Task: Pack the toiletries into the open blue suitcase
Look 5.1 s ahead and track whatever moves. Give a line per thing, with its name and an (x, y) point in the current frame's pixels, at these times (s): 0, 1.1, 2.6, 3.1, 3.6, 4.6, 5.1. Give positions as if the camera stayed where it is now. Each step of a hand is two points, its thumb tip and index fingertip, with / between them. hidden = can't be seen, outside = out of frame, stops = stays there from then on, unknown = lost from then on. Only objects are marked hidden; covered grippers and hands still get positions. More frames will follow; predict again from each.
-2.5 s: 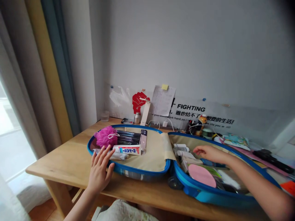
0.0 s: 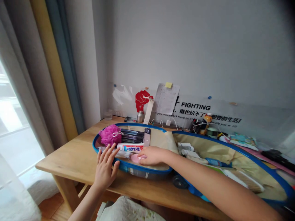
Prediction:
green and pink sachet: hidden (208, 168) (153, 132) (145, 138) stops
green and pink sachet: (210, 173) (210, 173) hidden hidden hidden (206, 169) (206, 158)
right hand: (137, 162)/(139, 164) (206, 167)/(201, 162) (151, 128)/(151, 129) (142, 139)/(144, 140) (143, 139)/(145, 140) (212, 172)/(206, 169) (200, 156)/(204, 155)

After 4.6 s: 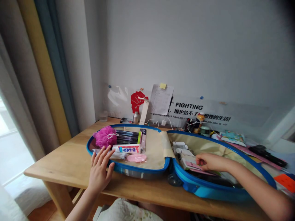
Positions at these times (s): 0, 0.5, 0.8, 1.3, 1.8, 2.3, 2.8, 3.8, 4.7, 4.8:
green and pink sachet: (198, 166) (198, 155) (162, 131) (144, 141) stops
green and pink sachet: hidden (198, 171) (198, 171) (198, 171) (198, 171) (198, 171) (198, 171) (199, 166) (149, 142) (146, 140)
right hand: (204, 169)/(198, 165) (193, 153)/(197, 153) (161, 127)/(162, 129) (142, 138)/(144, 139) (142, 140)/(145, 141) (146, 134)/(147, 137) (204, 169)/(196, 164) (200, 162)/(199, 165) unknown

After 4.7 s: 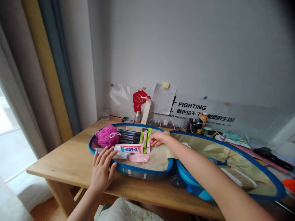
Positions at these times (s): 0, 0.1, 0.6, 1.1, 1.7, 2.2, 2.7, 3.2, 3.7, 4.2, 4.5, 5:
small white bottle: (187, 153) (187, 153) (187, 153) (187, 153) (187, 153) (187, 153) (187, 153) (186, 152) (186, 147) (160, 132) (133, 138) (126, 143)

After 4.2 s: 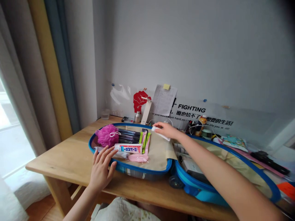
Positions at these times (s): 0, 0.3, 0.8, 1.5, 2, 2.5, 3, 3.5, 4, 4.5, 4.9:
small white bottle: (160, 133) (133, 138) (126, 143) stops
small grey bottle: (182, 149) (182, 149) (182, 149) (182, 149) (181, 149) (162, 128) (126, 132) stops
small white bottle: (180, 146) (180, 146) (180, 146) (180, 146) (180, 146) (180, 146) (180, 146) (180, 146) (180, 146) (180, 146) (175, 124)
right hand: (154, 130)/(152, 127) (132, 139)/(126, 136) (126, 141)/(121, 141) (177, 142)/(179, 143) (176, 149)/(178, 148) (164, 130)/(165, 129) (128, 137)/(129, 135) (137, 129)/(138, 128) (179, 144)/(180, 143) (179, 145)/(181, 144) (172, 127)/(173, 127)

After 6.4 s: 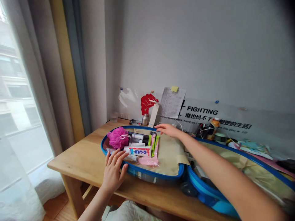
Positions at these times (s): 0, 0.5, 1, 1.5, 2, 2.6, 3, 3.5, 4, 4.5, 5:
slim beige box: (206, 167) (206, 167) (206, 166) (206, 165) (191, 135) (141, 146) (138, 151) (134, 153) stops
right hand: (156, 130)/(155, 129) (202, 165)/(201, 164) unknown

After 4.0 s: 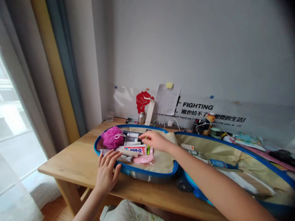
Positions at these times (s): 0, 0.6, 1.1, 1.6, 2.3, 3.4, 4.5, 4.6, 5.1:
white rectangular box: (211, 174) (211, 174) (209, 172) (207, 156) (136, 126) (128, 129) stops
black curling iron: hidden hidden hidden (223, 185) hidden hidden (217, 180) (222, 174) (144, 150)
left hand: (118, 162)/(121, 153) (118, 163)/(121, 154) (118, 162)/(121, 154) (118, 163)/(122, 154) (118, 162)/(122, 154) (118, 162)/(122, 154) (118, 162)/(121, 152) (118, 162)/(121, 150) (118, 161)/(115, 147)
right hand: (142, 140)/(138, 139) (217, 175)/(203, 164) (227, 180)/(207, 169) (217, 156)/(206, 147) (140, 129)/(141, 124) (139, 125)/(139, 122) (230, 190)/(216, 180) (229, 179)/(216, 170) (147, 154)/(145, 144)

